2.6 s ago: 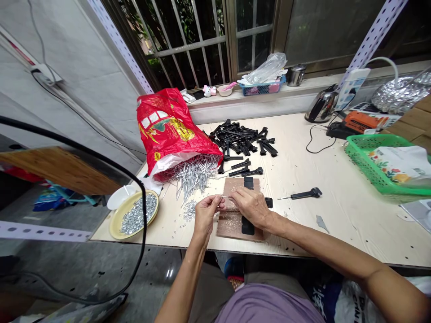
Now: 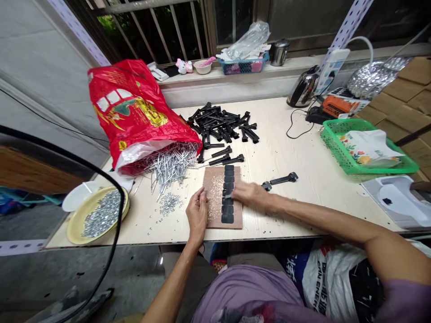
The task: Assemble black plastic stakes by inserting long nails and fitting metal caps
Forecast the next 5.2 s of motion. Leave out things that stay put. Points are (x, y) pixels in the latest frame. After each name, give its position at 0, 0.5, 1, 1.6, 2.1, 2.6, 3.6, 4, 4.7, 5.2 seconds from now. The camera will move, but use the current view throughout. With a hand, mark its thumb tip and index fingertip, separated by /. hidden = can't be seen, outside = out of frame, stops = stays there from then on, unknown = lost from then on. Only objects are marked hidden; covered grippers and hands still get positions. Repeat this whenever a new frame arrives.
black plastic stake with nail: (255, 190) (255, 196) (244, 197) (259, 177) (258, 172) (258, 192) (256, 199) (255, 197) (245, 197) (253, 196)
left hand: (205, 194)/(204, 187) (212, 194)/(216, 190) (221, 192)/(223, 194) (207, 194)/(199, 185) (206, 194)/(199, 186) (206, 195)/(200, 187) (226, 197)/(226, 207) (223, 194)/(226, 204) (225, 195)/(225, 201) (221, 193)/(222, 201)
right hand: (235, 191)/(236, 193) (235, 194)/(236, 197) (233, 198)/(230, 197) (243, 179)/(244, 179) (241, 188)/(244, 191) (243, 198)/(241, 201) (237, 201)/(241, 204) (237, 198)/(238, 198) (235, 198)/(234, 197) (239, 198)/(235, 196)

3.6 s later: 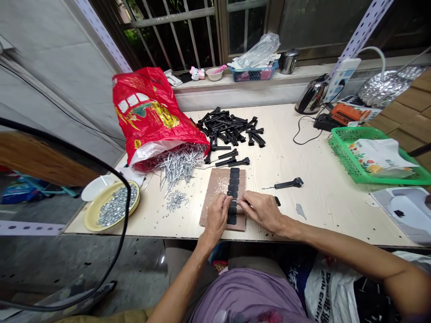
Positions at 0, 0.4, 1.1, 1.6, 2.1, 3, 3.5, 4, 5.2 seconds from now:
black plastic stake with nail: (260, 201) (259, 199) (249, 199) (256, 198) (264, 185) (262, 185) (257, 197) (252, 195) (249, 196)
left hand: (231, 197)/(230, 207) (228, 194)/(230, 204) (229, 195)/(230, 201) (226, 194)/(227, 201) (217, 192)/(218, 190) (214, 194)/(213, 190) unknown
right hand: (240, 201)/(245, 205) (241, 199)/(242, 200) (239, 199)/(238, 199) (243, 199)/(239, 197) (251, 182)/(251, 183) (248, 181)/(248, 183) (243, 197)/(241, 198) stops

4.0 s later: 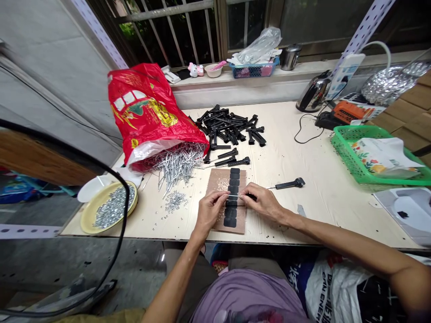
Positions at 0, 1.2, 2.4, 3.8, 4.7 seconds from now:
black plastic stake with nail: (253, 196) (250, 197) (249, 199) (182, 219) (176, 223)
left hand: (227, 196)/(230, 194) (224, 191)/(229, 197) (223, 191)/(226, 199) (216, 200)/(220, 197) (207, 200)/(212, 199)
right hand: (243, 197)/(242, 198) (242, 197)/(241, 196) (241, 198)/(240, 198) (218, 188)/(222, 196) (209, 196)/(209, 193)

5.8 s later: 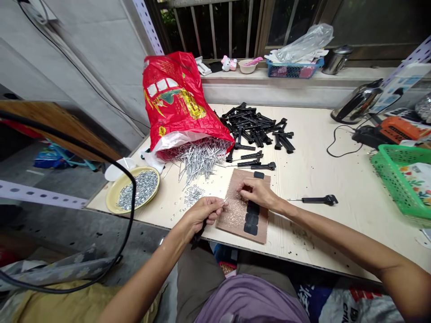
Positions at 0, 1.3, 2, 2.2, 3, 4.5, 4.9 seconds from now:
black plastic stake with nail: (200, 231) (272, 189) (274, 195) (278, 197) (285, 203) (285, 209) (289, 202)
left hand: (229, 204)/(227, 210) (219, 179)/(221, 176) (233, 183)/(233, 183) (238, 188)/(237, 187) (242, 190)/(242, 189) (252, 197)/(249, 197) (247, 194)/(244, 188)
right hand: (239, 192)/(237, 193) (261, 188)/(257, 185) (253, 190)/(247, 188) (253, 192)/(248, 190) (256, 195)/(255, 195) (262, 203)/(256, 202) (268, 195)/(263, 194)

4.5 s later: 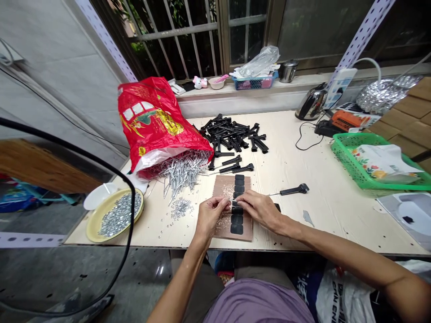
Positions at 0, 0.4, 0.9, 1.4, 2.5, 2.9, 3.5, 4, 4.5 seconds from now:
black plastic stake with nail: (260, 204) (263, 198) (266, 190) (262, 200) (293, 193) stops
black plastic stake with nail: (242, 169) (242, 169) (242, 169) (242, 169) (242, 168) (245, 167) (254, 191) (254, 195) (254, 196)
left hand: (230, 198)/(229, 199) (226, 197)/(225, 192) (219, 208)/(217, 199) (217, 207)/(214, 199) (210, 198)/(214, 194) (221, 197)/(224, 197) (220, 191)/(221, 193) (220, 193)/(221, 192) (221, 195)/(223, 193)
right hand: (240, 203)/(236, 203) (246, 195)/(243, 194) (249, 197)/(246, 200) (246, 202)/(246, 207) (228, 170)/(231, 173) (238, 170)/(232, 169) (233, 192)/(229, 191) (233, 195)/(230, 195) (233, 197)/(232, 197)

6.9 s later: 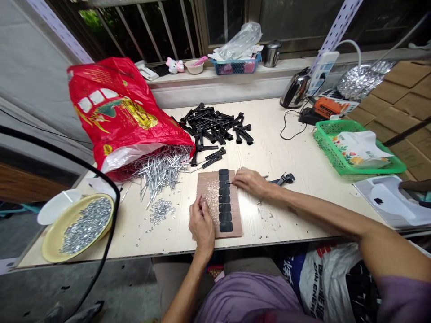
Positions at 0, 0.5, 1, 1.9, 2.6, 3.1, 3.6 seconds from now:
black plastic stake with nail: (250, 182) (250, 191) (251, 200) stops
left hand: (206, 205)/(202, 196) (205, 206)/(202, 197) (203, 206)/(203, 198) (222, 209)/(225, 210) (222, 203)/(221, 211) (218, 203)/(219, 211) (221, 206)/(219, 214)

